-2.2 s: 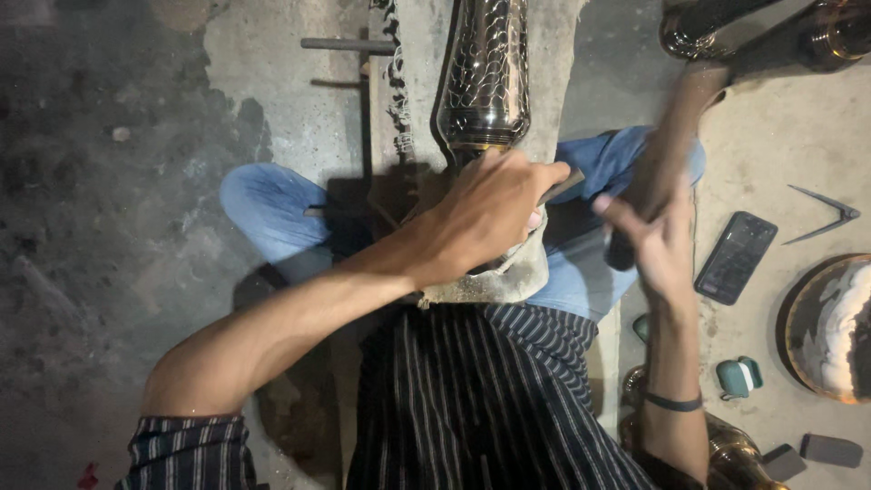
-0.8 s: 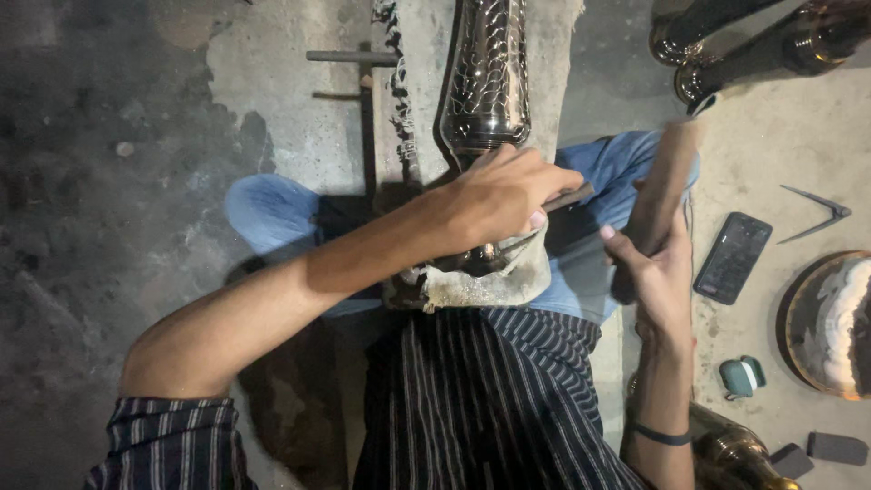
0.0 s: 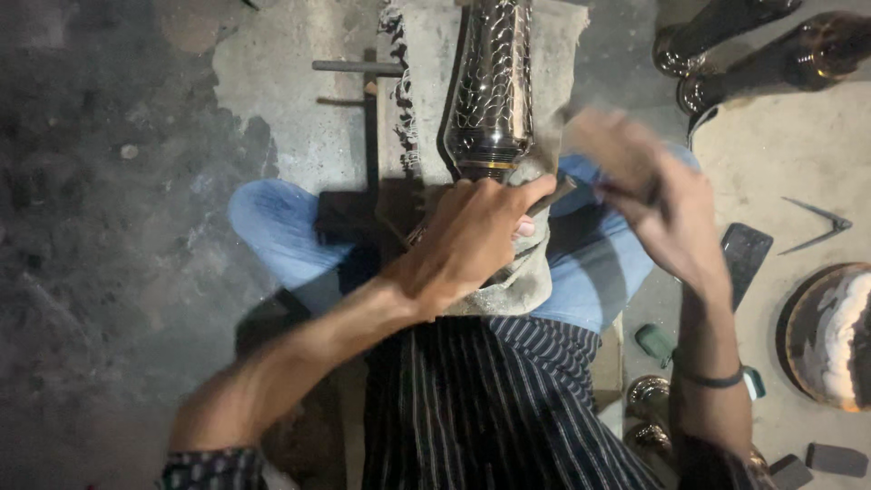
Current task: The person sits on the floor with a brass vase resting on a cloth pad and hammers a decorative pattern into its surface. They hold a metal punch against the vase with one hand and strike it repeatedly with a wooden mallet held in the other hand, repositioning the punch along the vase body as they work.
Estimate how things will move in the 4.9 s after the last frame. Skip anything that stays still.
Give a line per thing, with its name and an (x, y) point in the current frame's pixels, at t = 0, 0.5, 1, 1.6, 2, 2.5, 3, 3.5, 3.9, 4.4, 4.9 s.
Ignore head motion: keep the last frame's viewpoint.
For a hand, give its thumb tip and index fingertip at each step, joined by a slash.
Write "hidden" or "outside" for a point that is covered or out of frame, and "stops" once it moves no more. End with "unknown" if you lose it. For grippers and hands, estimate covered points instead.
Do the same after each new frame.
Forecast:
wooden mallet stick: (619, 157) (621, 131) (565, 186) (647, 169) (699, 131) (611, 207) (684, 216) (688, 190) (621, 187) (618, 158) (600, 102)
metal punch with red tip: (542, 201) (513, 202) (505, 218) (530, 202) (527, 201) (548, 213) (557, 230) (549, 206) (550, 216) (528, 207) (491, 213)
left hand: (524, 214)/(557, 182) (506, 225)/(516, 193) (499, 232)/(501, 204) (522, 223)/(539, 191) (512, 225)/(539, 191) (530, 229)/(548, 209) (528, 240)/(546, 230) (532, 224)/(548, 203) (533, 220)/(560, 191) (512, 226)/(529, 194) (485, 230)/(488, 215)
right hand: (604, 203)/(621, 138) (599, 174)/(609, 93) (624, 213)/(586, 147) (598, 200)/(632, 173) (616, 182)/(655, 131) (597, 237)/(620, 186) (606, 245)/(648, 205) (622, 215)/(664, 188) (603, 215)/(628, 163) (615, 194)/(616, 131) (627, 162)/(597, 108)

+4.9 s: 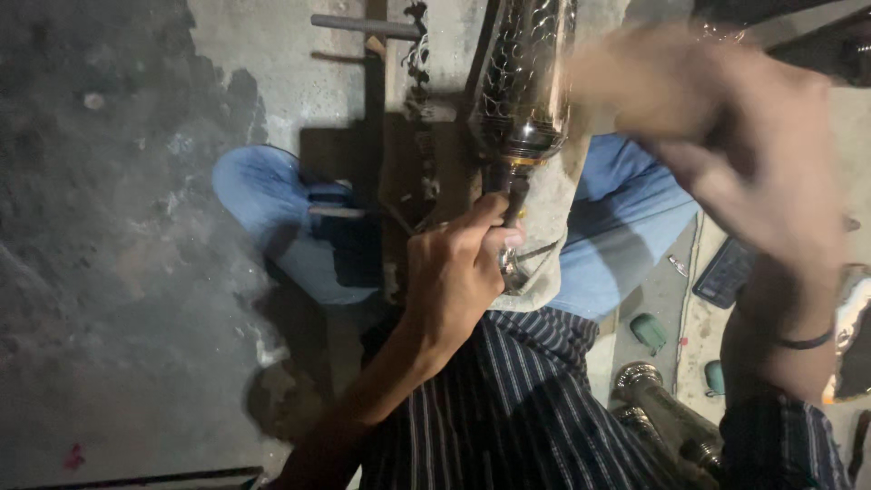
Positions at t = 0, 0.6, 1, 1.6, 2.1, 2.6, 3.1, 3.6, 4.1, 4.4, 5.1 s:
wooden mallet stick: (653, 93) (665, 181) (642, 219) (688, 202) (749, 180) (630, 174) (587, 98) (586, 52) (634, 172) (749, 197) (691, 174)
metal punch with red tip: (513, 208) (552, 208) (573, 232) (558, 200) (570, 219) (554, 213) (504, 210) (507, 211) (546, 214) (557, 229) (553, 217)
left hand: (505, 227)/(510, 212) (537, 226)/(555, 194) (541, 236)/(587, 205) (549, 225)/(569, 190) (552, 233)/(584, 196) (529, 229)/(555, 195) (499, 219)/(505, 201) (502, 218)/(505, 199) (532, 227)/(540, 187) (518, 235)/(562, 206) (525, 223)/(556, 195)
right hand: (674, 164)/(651, 100) (653, 202)/(669, 149) (630, 236)/(662, 210) (626, 195)/(638, 198) (655, 208)/(732, 130) (635, 212)/(647, 129) (653, 166)/(560, 92) (592, 161)/(548, 77) (645, 219)/(661, 163) (678, 212)/(701, 185) (645, 219)/(696, 167)

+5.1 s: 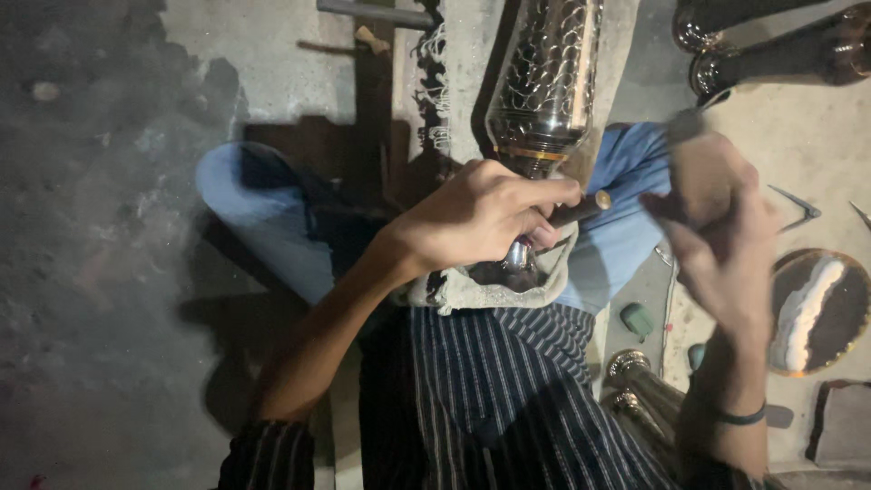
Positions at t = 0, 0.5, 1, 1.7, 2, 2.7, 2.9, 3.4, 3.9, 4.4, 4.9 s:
wooden mallet stick: (704, 170) (788, 159) (637, 195) (755, 94) (635, 24) (600, 93) (591, 271) (572, 281) (638, 193) (812, 100) (731, 151)
metal punch with red tip: (572, 214) (567, 221) (567, 224) (535, 206) (505, 195) (461, 195) (499, 191) (536, 205) (514, 194) (538, 197) (567, 217)
left hand: (544, 220)/(575, 191) (533, 225)/(568, 203) (521, 234)/(571, 204) (522, 216)/(531, 192) (497, 208)/(507, 208) (486, 205)/(489, 205) (517, 203)/(514, 201) (554, 217)/(555, 210) (523, 220)/(523, 199) (526, 215)/(535, 193) (539, 225)/(559, 213)
right hand: (657, 214)/(709, 163) (668, 192)/(715, 121) (664, 218)/(673, 174) (652, 153)/(685, 106) (635, 134)/(624, 77) (627, 166)/(626, 90) (579, 313)/(585, 259) (564, 288)/(569, 260) (600, 199)/(623, 180) (706, 139)/(751, 109) (656, 212)/(692, 152)

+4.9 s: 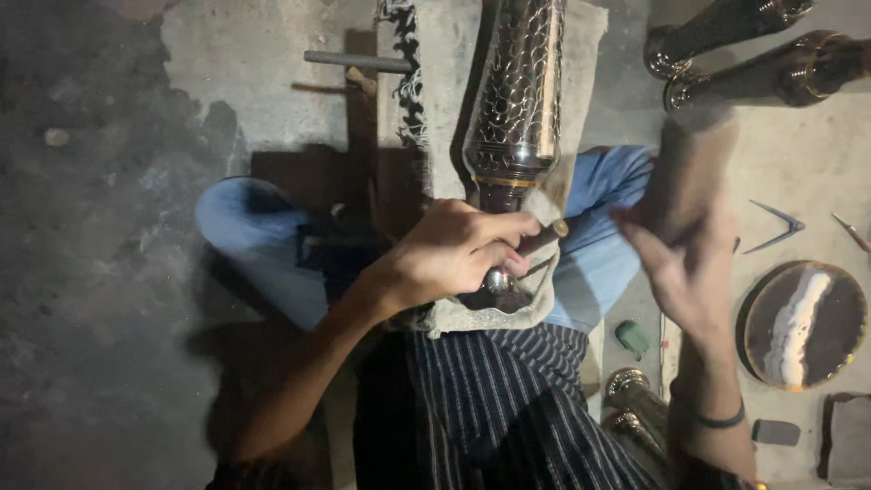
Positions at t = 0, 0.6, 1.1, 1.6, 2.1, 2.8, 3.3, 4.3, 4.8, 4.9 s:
wooden mallet stick: (685, 174) (818, 226) (785, 238) (784, 234) (782, 236) (775, 232) (773, 230) (770, 230) (778, 231) (796, 233)
metal punch with red tip: (539, 240) (426, 203) (353, 185) (356, 192) (359, 194) (361, 195) (358, 194) (353, 195) stops
left hand: (514, 247)/(532, 236) (443, 215)/(438, 215) (387, 201)/(365, 180) (382, 202)/(360, 184) (385, 204)/(364, 187) (387, 203)/(366, 187) (383, 202)/(362, 186) (380, 203)/(360, 187) stops
right hand: (623, 231)/(649, 176) (748, 218)/(814, 213) (737, 223)/(785, 233) (730, 226)/(781, 232) (731, 229)/(775, 236) (724, 230)/(769, 234) (727, 228)/(766, 232) (722, 226)/(767, 230) (736, 225)/(778, 230) (751, 226)/(788, 234)

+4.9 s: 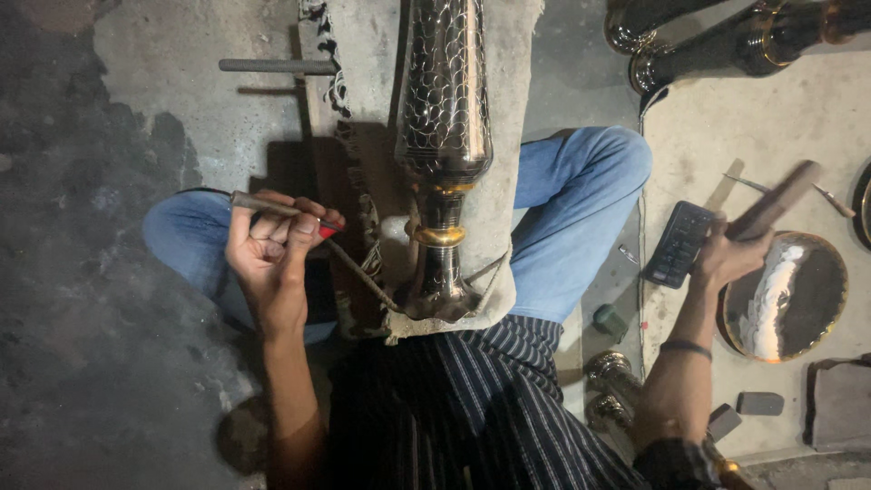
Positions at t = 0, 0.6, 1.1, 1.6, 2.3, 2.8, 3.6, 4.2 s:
wooden mallet stick: (766, 208) (762, 174) (698, 131) (647, 163) (524, 124) (473, 177) (656, 179) (557, 221)
metal punch with red tip: (280, 210) (374, 245) (476, 227) (483, 237) (432, 228) (407, 235) (441, 249) (443, 250)
left hand: (312, 218)/(288, 205) (400, 253)/(388, 240) (459, 239)/(481, 214) (462, 240)/(483, 221) (431, 242)/(433, 240) (419, 252)/(414, 254) (434, 255)/(446, 250) (436, 253)/(450, 243)
right hand: (721, 204)/(759, 210) (720, 168)/(765, 152) (663, 169)/(686, 139) (584, 216)/(577, 180) (614, 194)/(543, 125) (584, 178)/(524, 128) (574, 227)/(577, 198) (600, 268)/(577, 189)

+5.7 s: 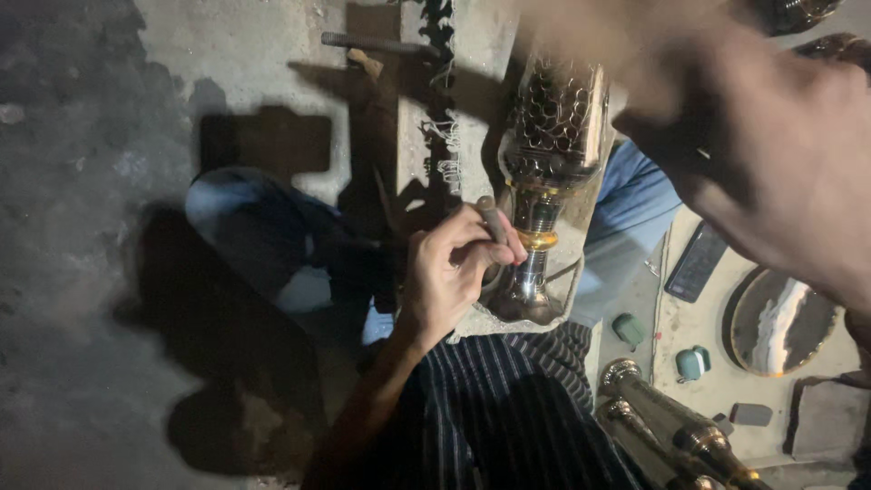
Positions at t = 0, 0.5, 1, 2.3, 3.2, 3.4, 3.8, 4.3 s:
wooden mallet stick: (640, 54) (563, 139) (597, 26) (775, 188) (654, 223) (758, 207) (631, 205) (700, 197)
metal punch with red tip: (497, 227) (487, 222) (456, 215) (609, 236) (589, 236) (591, 234) (603, 220) (597, 215)
left hand: (501, 243)/(509, 239) (500, 244)/(499, 233) (479, 224)/(473, 212) (592, 256)/(604, 230) (563, 246)/(604, 220) (569, 245)/(602, 218) (580, 226)/(627, 195) (575, 234)/(607, 197)
right hand: (645, 131)/(678, 65) (625, 155)/(549, 110) (628, 124)/outside (693, 200)/(724, 172) (677, 242)/(698, 192) (698, 238)/(740, 202) (596, 217)/(619, 209) (643, 215)/(672, 184)

